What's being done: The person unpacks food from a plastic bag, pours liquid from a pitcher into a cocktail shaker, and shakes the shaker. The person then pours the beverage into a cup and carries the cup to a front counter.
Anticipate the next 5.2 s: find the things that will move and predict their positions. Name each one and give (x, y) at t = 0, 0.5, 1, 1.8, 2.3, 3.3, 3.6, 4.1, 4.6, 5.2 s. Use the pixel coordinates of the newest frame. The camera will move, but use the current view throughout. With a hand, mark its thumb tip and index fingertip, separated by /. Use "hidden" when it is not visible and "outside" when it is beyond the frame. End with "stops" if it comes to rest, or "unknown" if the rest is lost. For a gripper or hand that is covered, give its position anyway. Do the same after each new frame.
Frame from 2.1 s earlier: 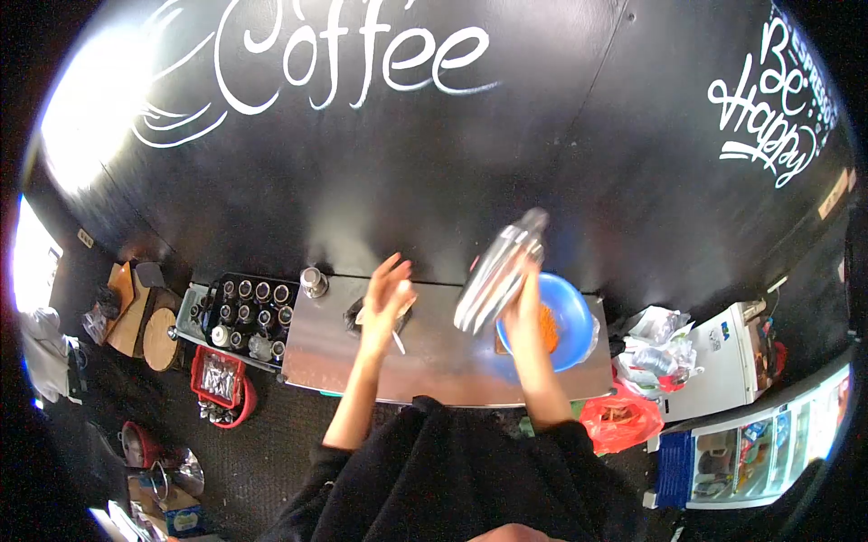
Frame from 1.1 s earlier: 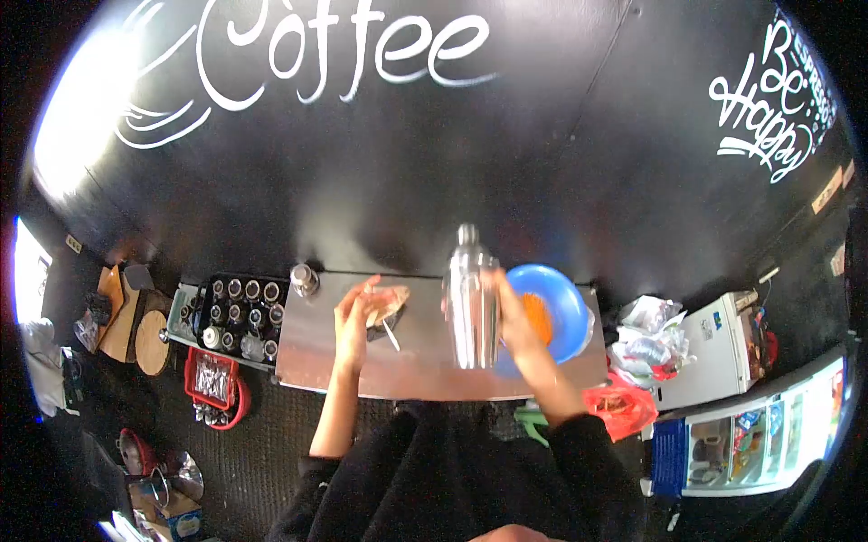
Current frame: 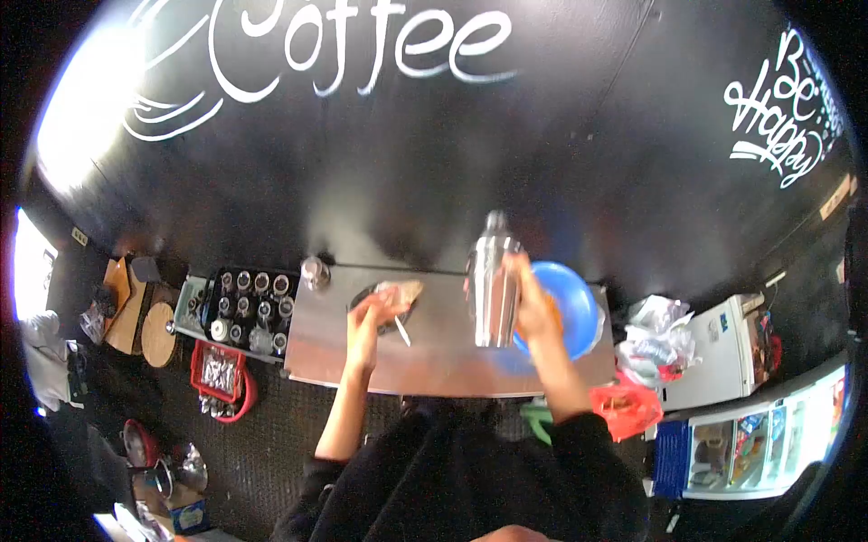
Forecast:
steel cocktail shaker body: (494, 306) (478, 299) (453, 327) (466, 321) (477, 325) (459, 320) (463, 331) (484, 337) (494, 335) (499, 324)
domed steel shaker lid: (496, 240) (501, 257) (475, 266) (488, 283) (502, 291) (481, 294) (478, 304) (498, 312) (507, 303) (512, 278)
left hand: (377, 296)/(392, 291) (381, 305)/(398, 308) (443, 333)/(436, 289) (482, 347)/(468, 293) (487, 352)/(480, 297) (473, 345)/(453, 297) (476, 354)/(459, 305) (497, 363)/(489, 315) (499, 366)/(504, 316) (495, 360)/(504, 292)
right hand: (506, 257)/(488, 254) (503, 265)/(488, 264) (462, 298)/(487, 267) (460, 315)/(487, 268) (475, 327)/(499, 272) (448, 317)/(487, 277) (455, 341)/(475, 292) (487, 351)/(489, 292) (515, 353)/(489, 295) (524, 332)/(491, 273)

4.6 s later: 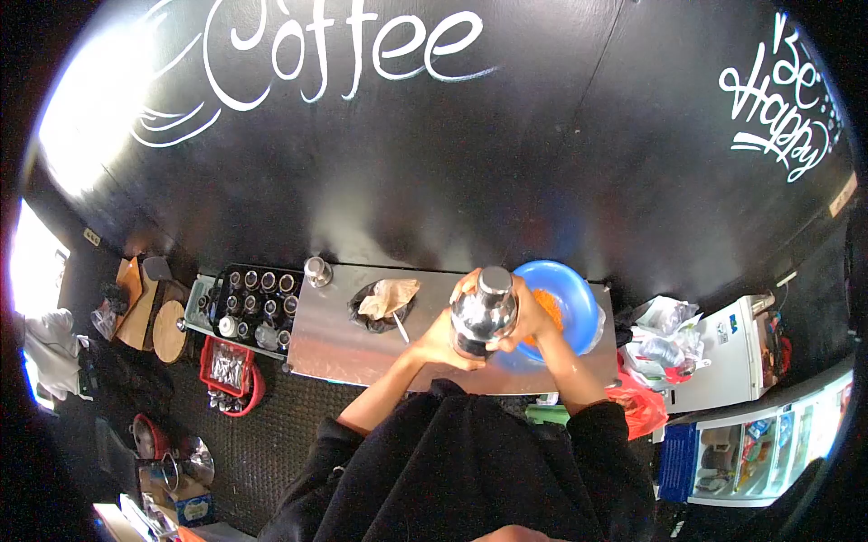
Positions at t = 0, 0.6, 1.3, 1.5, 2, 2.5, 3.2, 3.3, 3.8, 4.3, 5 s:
steel cocktail shaker body: (476, 332) (481, 322) (478, 314) (484, 318) (489, 332) (483, 345) (499, 334) (502, 335) (505, 320) (494, 322) (477, 303)
domed steel shaker lid: (490, 301) (493, 275) (490, 275) (498, 280) (502, 288) (496, 286) (516, 296) (519, 295) (523, 284) (506, 287) (497, 272)
left hand: (482, 363)/(489, 314) (479, 357)/(490, 290) (492, 343)/(485, 291) (494, 349)/(497, 301) (490, 366)/(495, 287) (488, 371)/(499, 305) (517, 356)/(496, 310) (520, 354)/(497, 310) (523, 334)/(484, 290) (507, 350)/(495, 298) (488, 320)/(460, 271)
right hand: (494, 351)/(469, 292) (503, 330)/(469, 270) (480, 326)/(483, 260) (492, 332)/(482, 265) (511, 343)/(479, 284) (500, 338)/(476, 272) (491, 334)/(514, 290) (493, 333)/(518, 291) (493, 316)/(527, 281) (495, 331)/(500, 277) (464, 303)/(499, 259)

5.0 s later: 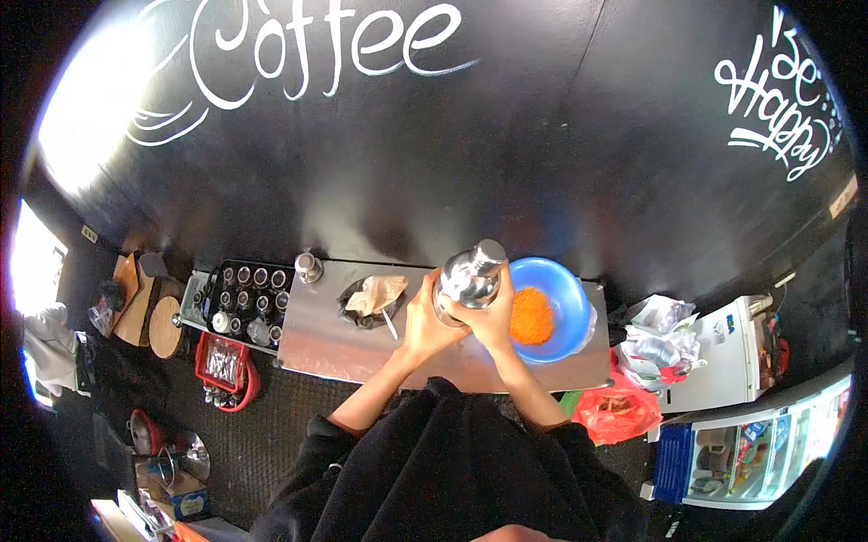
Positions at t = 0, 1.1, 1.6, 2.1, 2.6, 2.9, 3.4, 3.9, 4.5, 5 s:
steel cocktail shaker body: (458, 301) (446, 347) (437, 296) (429, 296) (441, 327) (444, 298) (450, 316) (465, 339) (444, 326) (427, 322)
domed steel shaker lid: (479, 270) (491, 303) (461, 258) (458, 262) (475, 282) (472, 265) (480, 277) (493, 287) (486, 279) (466, 295)
left hand: (470, 318)/(442, 268) (452, 368)/(488, 315) (448, 333)/(449, 271) (451, 324)/(437, 269) (449, 356)/(464, 304) (462, 323)/(445, 270) (461, 341)/(461, 290) (463, 376)/(482, 320) (452, 359)/(456, 299) (442, 342)/(418, 305)
right hand: (444, 300)/(481, 256) (492, 359)/(454, 290) (466, 310)/(460, 229) (428, 301)/(444, 246) (471, 339)/(440, 276) (444, 319)/(474, 241) (464, 327)/(458, 266) (501, 345)/(471, 271) (514, 271)/(468, 263) (482, 277)/(461, 283)

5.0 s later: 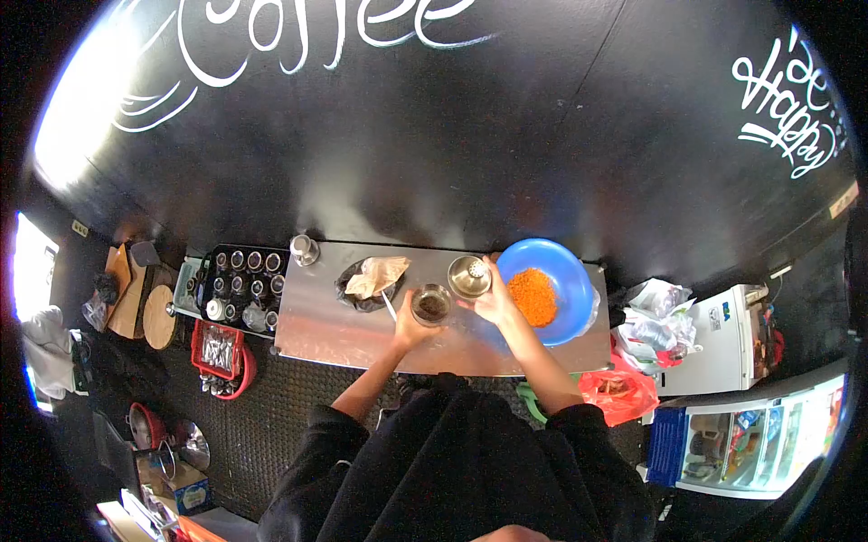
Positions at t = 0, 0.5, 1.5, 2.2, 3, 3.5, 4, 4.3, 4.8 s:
domed steel shaker lid: (469, 276) (457, 289) (459, 313) stops
black cup with white interior: (271, 320) (271, 320) (271, 320) (271, 320) (271, 320) (275, 318) (270, 316) (251, 304) (222, 295)
left hand: (446, 325)/(420, 288) (444, 326)/(415, 291) (435, 333)/(406, 297) (332, 347)/(318, 324) (248, 332)/(246, 320) (253, 335)/(254, 315) (246, 337)/(252, 316) (248, 318)/(252, 312) (215, 308)/(217, 305)
right hand: (488, 259)/(465, 265) (469, 265)/(452, 287) (449, 311)/(472, 291) (348, 342)/(365, 325) (257, 303)/(264, 300) (271, 333)/(272, 307) (263, 332)/(269, 303) (240, 317)/(254, 291) (210, 313)/(219, 278)

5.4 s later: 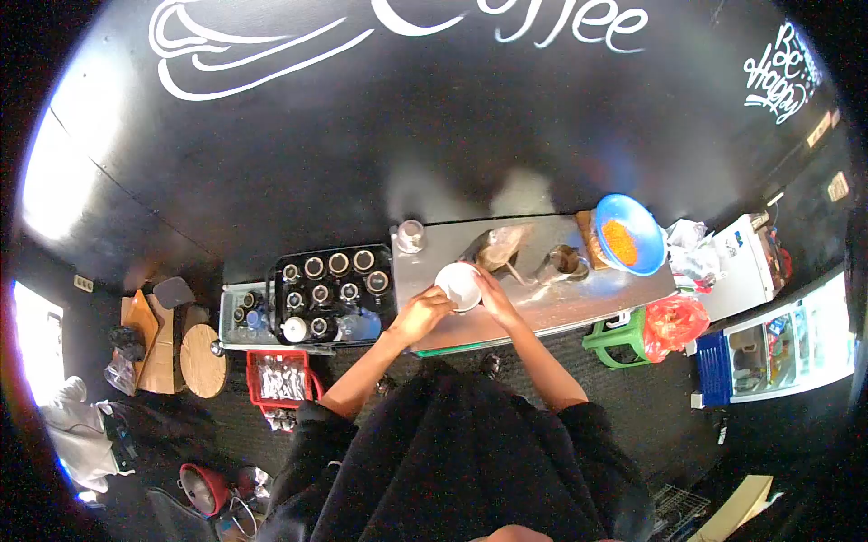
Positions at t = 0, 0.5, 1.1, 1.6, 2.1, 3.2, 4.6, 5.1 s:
steel cocktail shaker body: (560, 263) (560, 263) (560, 263) (560, 263) (556, 265) (558, 286) stops
black cup with white interior: (458, 287) (505, 298) (513, 298) (522, 296) (538, 294) stops
left hand: (448, 313)/(453, 308) (506, 320)/(507, 314) (507, 314)/(497, 281) (521, 316)/(503, 288) (534, 316)/(517, 289) (516, 332)/(511, 302) stops
right hand: (472, 271)/(461, 264) (518, 288)/(512, 285) (525, 301)/(521, 292) (562, 287)/(580, 271) (553, 277)/(572, 246) (561, 302)/(568, 267) (561, 307)/(556, 268) (560, 308)/(555, 269)

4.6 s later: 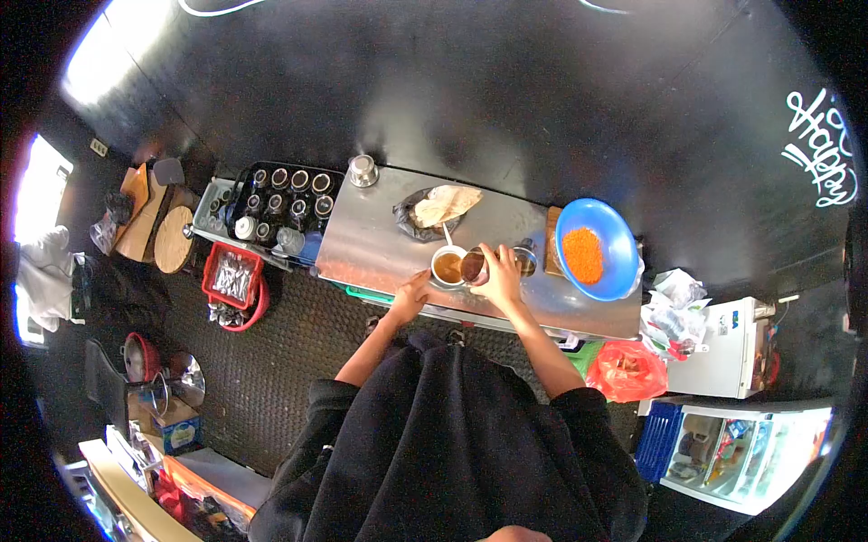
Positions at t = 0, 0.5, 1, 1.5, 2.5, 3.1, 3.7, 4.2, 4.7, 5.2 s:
steel cocktail shaker body: (476, 268) (475, 268) (475, 268) (474, 267) (491, 249) stops
black cup with white interior: (450, 267) (450, 267) (450, 267) (450, 267) (452, 266) (453, 264) (451, 264) (441, 260) (382, 289) (222, 373)
left hand: (425, 296)/(429, 268) (425, 297)/(430, 269) (427, 297)/(430, 270) (425, 297)/(429, 271) (434, 262)/(430, 258) (436, 264)/(437, 251) (432, 266)/(433, 248) (416, 262)/(416, 245) (361, 292)/(359, 272) (229, 362)/(226, 340)
right hand: (476, 290)/(483, 245) (475, 290)/(481, 245) (476, 290)/(481, 244) (475, 288)/(481, 244) (480, 266)/(504, 231) (460, 294)/(477, 261) (444, 285)/(469, 258) (437, 285)/(459, 250) (396, 317)/(394, 254) (274, 376)/(246, 322)

